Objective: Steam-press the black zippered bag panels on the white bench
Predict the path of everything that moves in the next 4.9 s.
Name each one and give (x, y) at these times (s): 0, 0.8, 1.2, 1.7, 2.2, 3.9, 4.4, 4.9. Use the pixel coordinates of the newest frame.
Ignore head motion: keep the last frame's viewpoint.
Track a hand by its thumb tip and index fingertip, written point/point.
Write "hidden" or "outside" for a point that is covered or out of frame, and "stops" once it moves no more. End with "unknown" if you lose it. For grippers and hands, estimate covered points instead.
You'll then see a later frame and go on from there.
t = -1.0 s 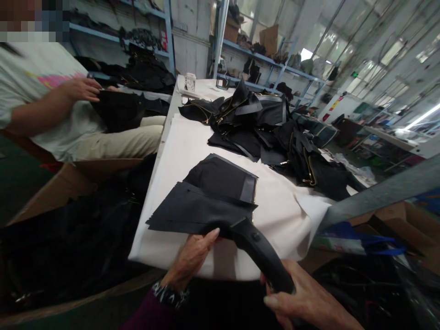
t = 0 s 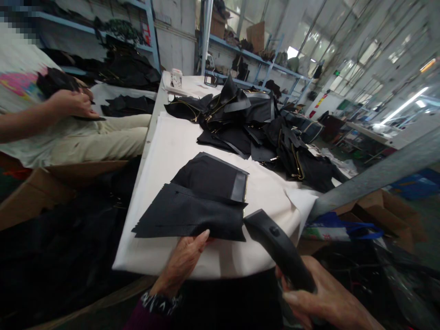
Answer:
black handheld steamer: (280, 247) (289, 269) (277, 281) (284, 263) (294, 241) hidden hidden hidden
black zippered bag panel: (199, 200) (205, 208) (206, 202) (210, 176) (214, 222) (215, 232) (213, 232) (223, 242)
left hand: (213, 231)/(218, 234) (203, 266)/(208, 256) (208, 257)/(219, 245) (228, 189)/(232, 182) (244, 205)/(247, 189) (158, 213)/(156, 214) (211, 176)/(216, 183) (207, 173)/(191, 189)
right hand: (283, 291)/(281, 281) (297, 323)/(295, 313) outside/(283, 323) unknown

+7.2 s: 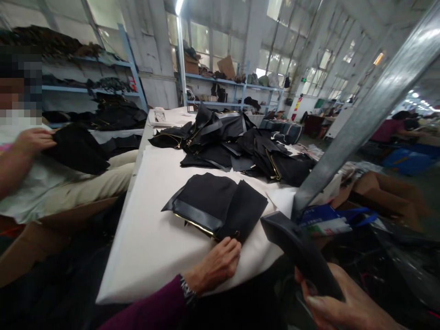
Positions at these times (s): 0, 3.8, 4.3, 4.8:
black handheld steamer: (299, 249) (202, 223) (205, 235) (219, 199)
left hand: (238, 262)/(244, 261) (205, 236)/(219, 246) (206, 239)/(216, 251) (211, 232)/(222, 240)
right hand: (308, 293)/(296, 286) (196, 237)/(205, 232) (205, 263)/(212, 253) (213, 220)/(223, 218)

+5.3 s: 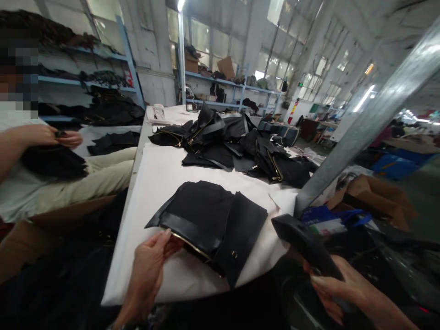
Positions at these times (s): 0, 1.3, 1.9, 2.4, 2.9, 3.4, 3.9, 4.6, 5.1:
black handheld steamer: (306, 247) hidden hidden (270, 240) (250, 236) (238, 224) (293, 245) (261, 258) (238, 253)
black zippered bag panel: (210, 223) (209, 183) (197, 207) (186, 228) (179, 233) (178, 228) (178, 233) (184, 236) (197, 207)
left hand: (174, 230)/(174, 234) (186, 175)/(187, 170) unknown

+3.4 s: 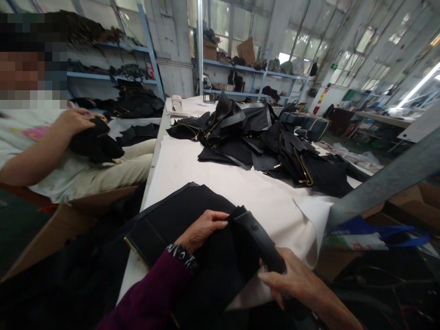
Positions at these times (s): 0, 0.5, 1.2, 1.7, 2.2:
black handheld steamer: (260, 240) (336, 282) (289, 286) (262, 283) (221, 279)
black zippered bag panel: (192, 234) (192, 240) (198, 242) (214, 219) (200, 223)
left hand: (231, 226)/(237, 220) (221, 230)/(223, 221) (188, 317)/(207, 294) (181, 233)/(182, 240) (189, 254)/(198, 248)
right hand: (258, 274)/(260, 270) (338, 325)/(333, 315) outside/(296, 329) unknown

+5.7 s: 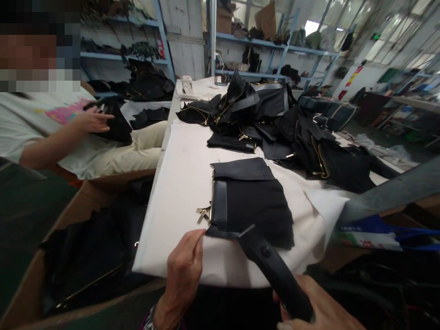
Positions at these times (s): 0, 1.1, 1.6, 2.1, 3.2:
black handheld steamer: hidden (241, 247) (270, 224) (275, 231) (245, 231)
black zippered bag panel: (247, 200) (242, 199) (245, 199) (243, 213) hidden
left hand: (202, 239)/(207, 232) (202, 245)/(213, 232) (204, 193)/(213, 185) (215, 174)/(215, 181) unknown

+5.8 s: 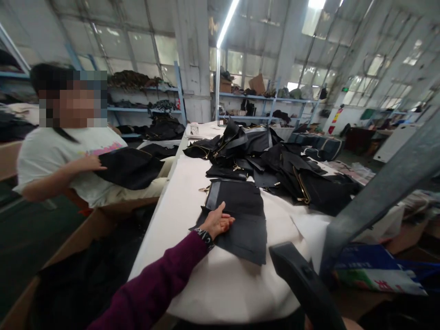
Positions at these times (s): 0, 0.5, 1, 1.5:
black handheld steamer: hidden hidden (252, 266) (251, 237)
left hand: (226, 204)/(230, 215) (224, 207)/(230, 217) (221, 248)/(229, 251) (214, 249)/(236, 238)

